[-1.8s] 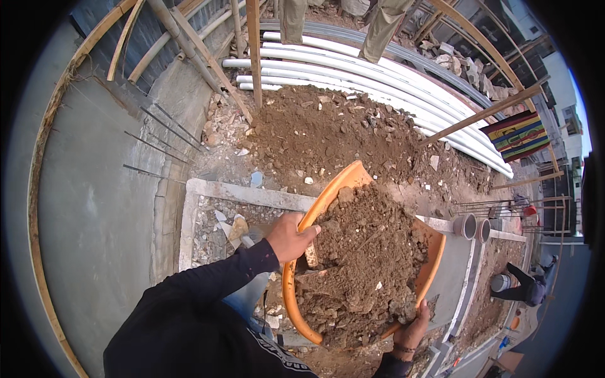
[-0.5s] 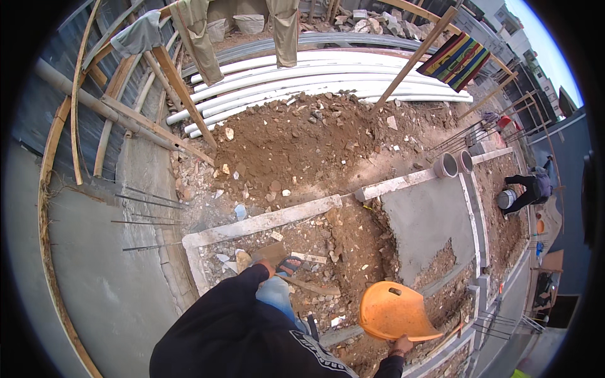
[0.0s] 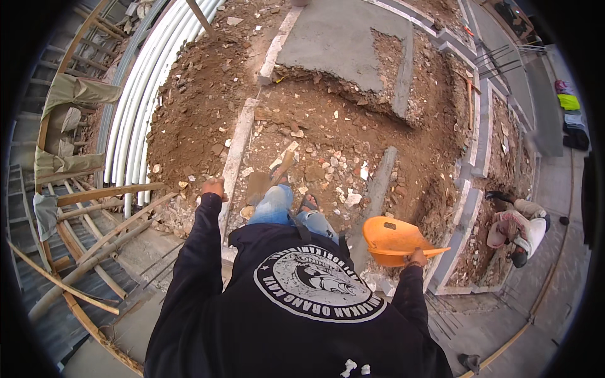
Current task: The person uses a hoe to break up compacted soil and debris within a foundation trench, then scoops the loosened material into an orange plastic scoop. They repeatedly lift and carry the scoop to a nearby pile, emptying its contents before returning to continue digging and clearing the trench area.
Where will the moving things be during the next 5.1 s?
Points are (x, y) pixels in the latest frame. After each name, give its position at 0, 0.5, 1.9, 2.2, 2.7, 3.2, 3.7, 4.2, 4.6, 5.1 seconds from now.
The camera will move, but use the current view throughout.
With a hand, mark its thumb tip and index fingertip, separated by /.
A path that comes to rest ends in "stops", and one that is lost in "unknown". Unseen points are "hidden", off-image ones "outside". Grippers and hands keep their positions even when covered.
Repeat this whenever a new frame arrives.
orange plastic scoop: (397, 242) (352, 290) (292, 277) (298, 275) (296, 282) (288, 285) (312, 288) hidden hidden hidden
left hand: (223, 178)/(223, 184) (232, 173)/(230, 174) (320, 88)/(312, 93) (353, 105)/(344, 106) (373, 126)/(371, 126) (422, 242)/(423, 242) (434, 360)/(434, 360) outside outside outside/(397, 377)
right hand: (418, 248)/(416, 251) (368, 302)/(366, 303) (290, 299)/(284, 296) (292, 303)/(288, 300) (283, 300)/(280, 297) (282, 299)/(279, 297) (303, 303)/(302, 301) (309, 310)/(309, 308) (331, 349)/(330, 347) (344, 328)/(342, 326)

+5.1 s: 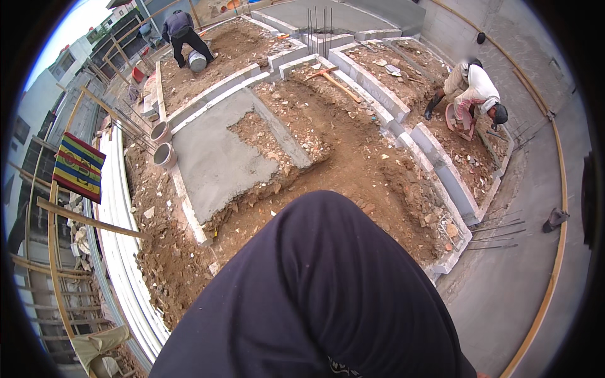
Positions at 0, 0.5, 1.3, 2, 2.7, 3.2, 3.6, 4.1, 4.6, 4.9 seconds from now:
orange plastic scoop: hidden (378, 325) (377, 322) (371, 327) (366, 335) (362, 347) (347, 345) (314, 363) (293, 376) (300, 376)
left hand: outside/(460, 374) (476, 197)/(475, 186) (425, 245)/(426, 239) (472, 122)/(472, 110) (294, 149)/(287, 152) (275, 235)/(269, 237) (253, 236)/(248, 239) (265, 229)/(258, 234) (259, 232)/(255, 235) (267, 235)/(264, 237)
right hand: (411, 357)/(410, 356) (382, 331)/(380, 332) (385, 337)/(381, 339) (380, 340)/(377, 339) (376, 349)/(373, 348) (368, 360)/(367, 360) (360, 371)/(358, 370) outside outside outside

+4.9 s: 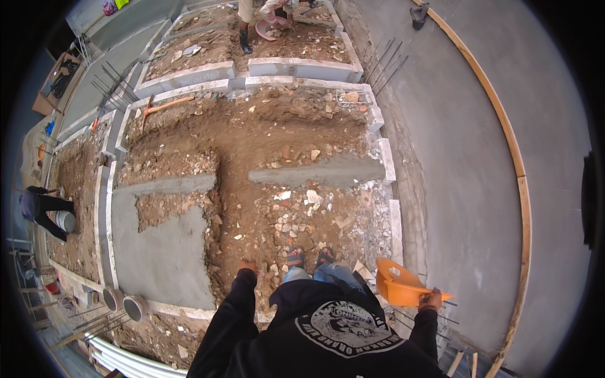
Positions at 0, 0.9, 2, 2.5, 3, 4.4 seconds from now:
orange plastic scoop: (404, 284) (316, 212) (167, 254) (202, 229) (209, 244) (260, 292)
wooden-handled hoe: hidden (384, 278) (330, 296) (339, 291) (361, 287) (394, 252)
left hand: (253, 259)/(253, 263) (259, 230)/(262, 236) (155, 263)/(158, 263) (173, 253)/(172, 253) (190, 270)/(188, 270) (252, 326)/(247, 324)
right hand: (436, 288)/(434, 291) (344, 229)/(339, 231) (313, 311)/(313, 317) (319, 312)/(318, 317) (359, 307)/(358, 312) (401, 275)/(405, 276)

